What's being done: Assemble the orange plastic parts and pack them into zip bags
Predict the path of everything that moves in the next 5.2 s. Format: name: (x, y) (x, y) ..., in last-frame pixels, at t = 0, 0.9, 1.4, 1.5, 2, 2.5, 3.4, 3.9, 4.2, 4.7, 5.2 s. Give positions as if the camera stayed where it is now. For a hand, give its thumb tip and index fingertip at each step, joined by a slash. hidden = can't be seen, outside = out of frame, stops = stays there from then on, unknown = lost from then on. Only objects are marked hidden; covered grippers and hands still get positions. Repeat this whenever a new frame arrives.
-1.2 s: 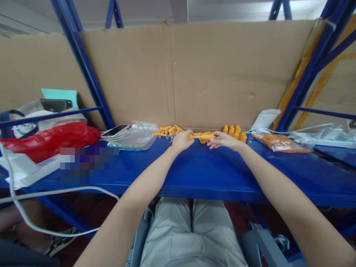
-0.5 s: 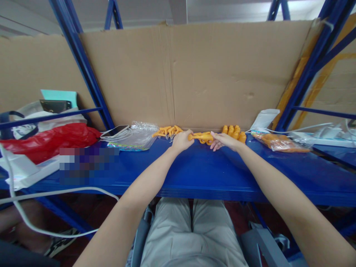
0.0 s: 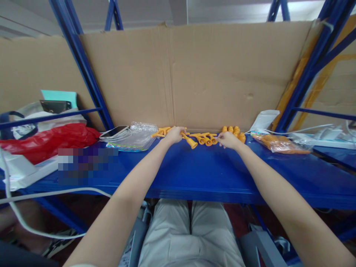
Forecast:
orange plastic plunger assembly: (190, 141) (198, 139) (197, 142) stops
orange plastic T-handle stem: hidden hidden hidden (176, 139) (182, 140) (182, 140) (184, 138) (186, 138) (187, 138) (189, 138) (190, 139)
orange plastic bell-shaped cup: (242, 139) (240, 142) (239, 143) (239, 144) (237, 144) (227, 144) (218, 143) (211, 139) (211, 138) (207, 137) (206, 138)
left hand: (181, 136)/(185, 134) (190, 137)/(198, 129) (177, 144)/(181, 143) (177, 144)/(180, 145) (179, 144)/(181, 144) (178, 145)/(185, 142) (179, 141)/(183, 138) (183, 140)/(186, 135) (183, 140)/(186, 135) (186, 140)/(190, 136) (189, 143)/(192, 137)
right hand: (214, 137)/(215, 143) (237, 127)/(237, 127) (236, 135)/(238, 133) (236, 135)/(237, 133) (234, 137)/(236, 134) (224, 138)/(223, 139) (214, 149)/(219, 148) (212, 142)/(211, 139) (211, 142)/(210, 138) (208, 142)/(205, 138) (207, 142)/(205, 137)

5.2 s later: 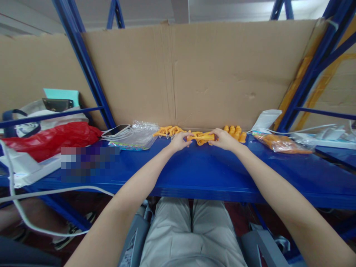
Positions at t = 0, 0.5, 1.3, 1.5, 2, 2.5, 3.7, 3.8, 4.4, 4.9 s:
right hand: (209, 141)/(207, 137) (207, 142)/(205, 135) (205, 140)/(205, 136) (205, 141)/(207, 136) (205, 139)/(205, 136) (206, 133)/(210, 143) (205, 141)/(205, 135) (205, 141)/(205, 136) (205, 138)/(205, 138) (205, 142)/(207, 136)

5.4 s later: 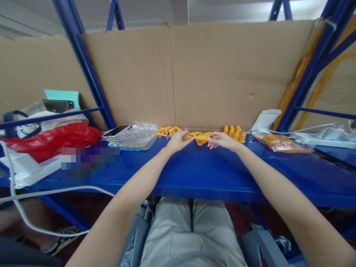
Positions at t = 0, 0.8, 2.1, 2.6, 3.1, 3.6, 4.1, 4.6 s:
orange plastic bell-shaped cup: (204, 138) (205, 137) (194, 142) (194, 140) (194, 140) (194, 140) (194, 140) hidden
clear zip bag with colorful header: (136, 136) (136, 136) (136, 136) (136, 136) (136, 136) (136, 136) (133, 132) (176, 132)
left hand: (192, 139)/(190, 135) (189, 139)/(190, 135) (191, 136)/(196, 136) (192, 136)/(198, 133) (172, 133)/(174, 131) (158, 143)/(155, 139) (155, 137)/(146, 132) (176, 140)/(175, 144)
right hand: (204, 138)/(206, 138) (204, 142)/(206, 136) (212, 148)/(208, 138) (216, 147)/(211, 136) (213, 145)/(203, 135) (210, 149)/(202, 142) stops

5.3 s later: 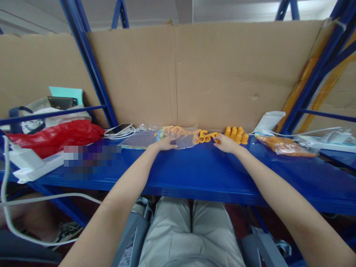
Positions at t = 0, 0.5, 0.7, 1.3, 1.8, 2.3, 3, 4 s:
orange plastic plunger assembly: (216, 139) (218, 139) (219, 138) (205, 127) (206, 135) (210, 135) (204, 138) (205, 140)
left hand: (177, 146)/(178, 141) (177, 146)/(179, 140) (177, 146)/(179, 141) (177, 147)/(179, 140) (177, 147)/(179, 140) (177, 146)/(178, 142) (185, 140)/(188, 139) (189, 145)/(194, 147)
right hand: (214, 143)/(211, 140) (214, 142)/(217, 140) (216, 140)/(217, 139) (212, 131)/(212, 126) (214, 135)/(211, 131) (215, 134)/(213, 129) (211, 137)/(210, 134) (211, 137)/(209, 134)

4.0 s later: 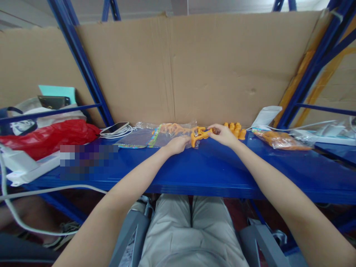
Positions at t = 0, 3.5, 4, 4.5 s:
clear zip bag with colorful header: (175, 136) (195, 133) (197, 134) (198, 142)
orange plastic plunger assembly: (202, 136) (201, 137) (199, 138) (194, 143)
right hand: (208, 133)/(207, 131) (203, 140)/(200, 122) (203, 141)/(200, 138) (195, 147)/(193, 142)

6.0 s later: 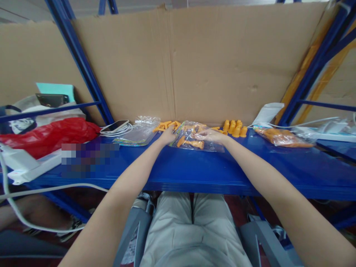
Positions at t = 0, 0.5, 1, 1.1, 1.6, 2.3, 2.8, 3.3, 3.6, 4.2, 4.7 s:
clear zip bag with colorful header: (196, 137) (195, 138) (193, 136) (193, 136) (191, 136) (190, 137) (188, 139) (188, 139) (187, 140) stops
orange plastic plunger assembly: (191, 143) (190, 144) (186, 141) (186, 141) (185, 142) (185, 144) (185, 146) (185, 144) (185, 145) stops
orange plastic plunger assembly: (217, 130) (217, 130) (217, 130) (217, 130) (217, 130) (217, 130) (217, 130) (217, 129) (217, 130) (213, 113) (213, 137)
left hand: (178, 135)/(175, 124) (173, 140)/(172, 132) (170, 142)/(170, 132) (169, 141)/(169, 132) (166, 143)/(168, 133) (181, 130)/(179, 121) (189, 133)/(188, 125) (188, 133)/(185, 125) (188, 133)/(185, 126) (188, 134)/(186, 127) (187, 136)/(184, 128)
right hand: (193, 137)/(192, 139) (196, 138)/(198, 143) (197, 140)/(198, 141) (196, 138)/(198, 140) (198, 143)/(197, 140) (200, 144)/(196, 142) (195, 143)/(192, 141) (217, 129)/(217, 128) (216, 136)/(216, 133) (218, 109)/(219, 110) (213, 127)/(214, 128)

